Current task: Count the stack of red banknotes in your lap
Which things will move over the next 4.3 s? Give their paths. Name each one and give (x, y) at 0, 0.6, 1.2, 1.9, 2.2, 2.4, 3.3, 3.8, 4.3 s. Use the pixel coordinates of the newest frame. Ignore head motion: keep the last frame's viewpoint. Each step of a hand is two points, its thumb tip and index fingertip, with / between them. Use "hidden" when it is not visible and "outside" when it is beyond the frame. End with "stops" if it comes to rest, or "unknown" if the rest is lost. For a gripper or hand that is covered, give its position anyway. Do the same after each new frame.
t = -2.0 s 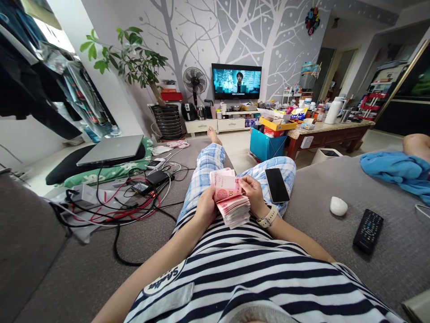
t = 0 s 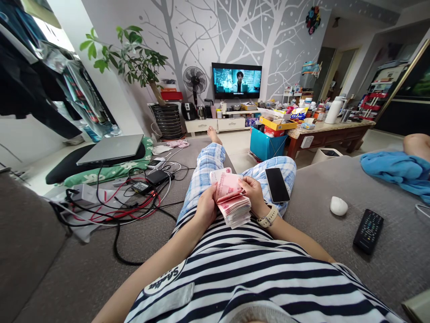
left hand: (219, 183)/(222, 184) (221, 187)/(219, 193) (220, 186)/(222, 188) (219, 185)/(222, 185) unknown
right hand: (238, 180)/(243, 189) (237, 180)/(240, 188) (237, 181)/(239, 189) (233, 185)/(238, 185) (234, 184)/(236, 187) (235, 183)/(236, 188) (236, 183)/(237, 184) (236, 183)/(236, 181) (235, 195)/(233, 186)

